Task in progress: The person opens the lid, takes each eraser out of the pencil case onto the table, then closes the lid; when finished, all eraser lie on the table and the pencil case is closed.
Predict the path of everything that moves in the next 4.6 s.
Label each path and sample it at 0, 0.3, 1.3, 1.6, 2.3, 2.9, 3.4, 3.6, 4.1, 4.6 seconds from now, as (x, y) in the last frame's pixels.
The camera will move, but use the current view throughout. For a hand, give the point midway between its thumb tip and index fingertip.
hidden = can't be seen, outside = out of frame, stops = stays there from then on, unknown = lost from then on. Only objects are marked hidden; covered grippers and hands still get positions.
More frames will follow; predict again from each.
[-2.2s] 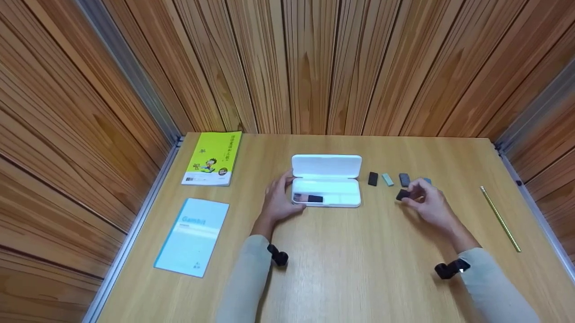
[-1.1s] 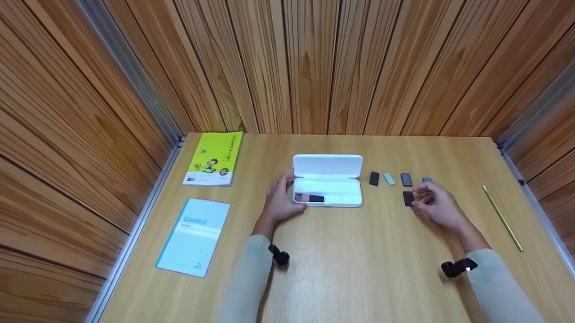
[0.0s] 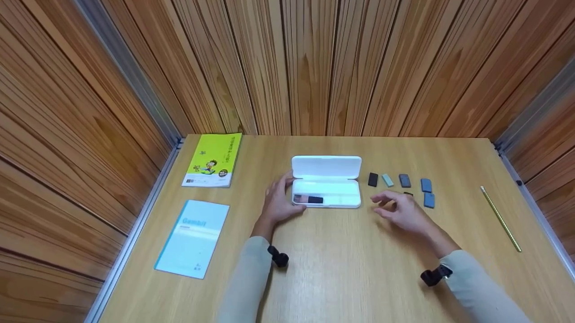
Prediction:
black eraser: (315, 199) (315, 199) (315, 199) (315, 199) (316, 199) (315, 199) (315, 199) (316, 197) (320, 193) (332, 190)
right hand: (378, 205) (358, 204) (325, 202) (323, 202) (322, 200) (322, 198) (321, 199) (322, 198) (325, 194) (337, 190)

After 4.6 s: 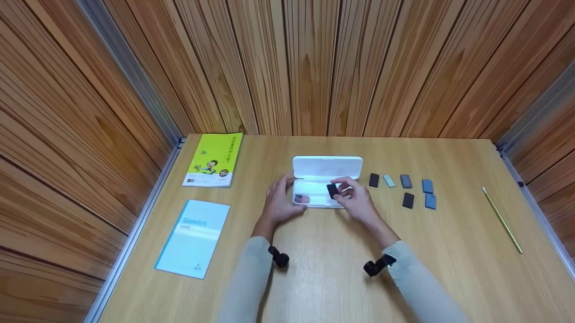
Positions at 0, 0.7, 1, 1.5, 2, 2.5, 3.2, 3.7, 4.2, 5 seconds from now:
black eraser: (332, 190) (370, 191) (384, 193) (389, 196) stops
right hand: (338, 190) (374, 191) (389, 193) (394, 197) (396, 198) (396, 198) (372, 202) (347, 202) (324, 199) (312, 202)

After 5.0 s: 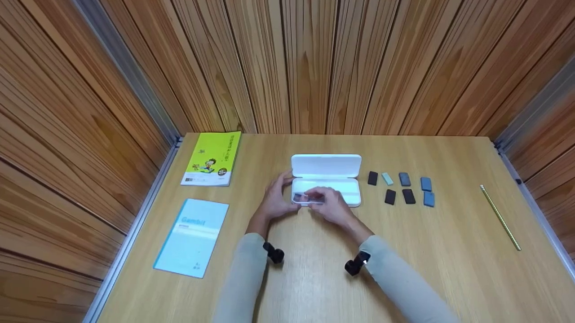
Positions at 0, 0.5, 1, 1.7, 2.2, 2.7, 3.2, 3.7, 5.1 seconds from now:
pink and grey eraser: (301, 197) (301, 197) (299, 196) (304, 192) (313, 189) (330, 190) (354, 190) (370, 196) hidden
right hand: (310, 200) (309, 198) (304, 197) (307, 188) (315, 187) (334, 190) (359, 190) (376, 194) (364, 177)

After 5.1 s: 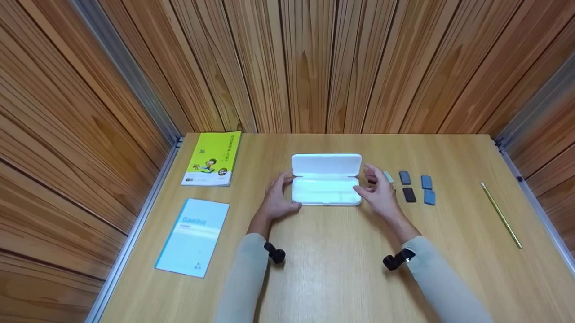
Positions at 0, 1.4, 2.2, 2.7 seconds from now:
right hand: (364, 176) (354, 183) (352, 194) (351, 196)

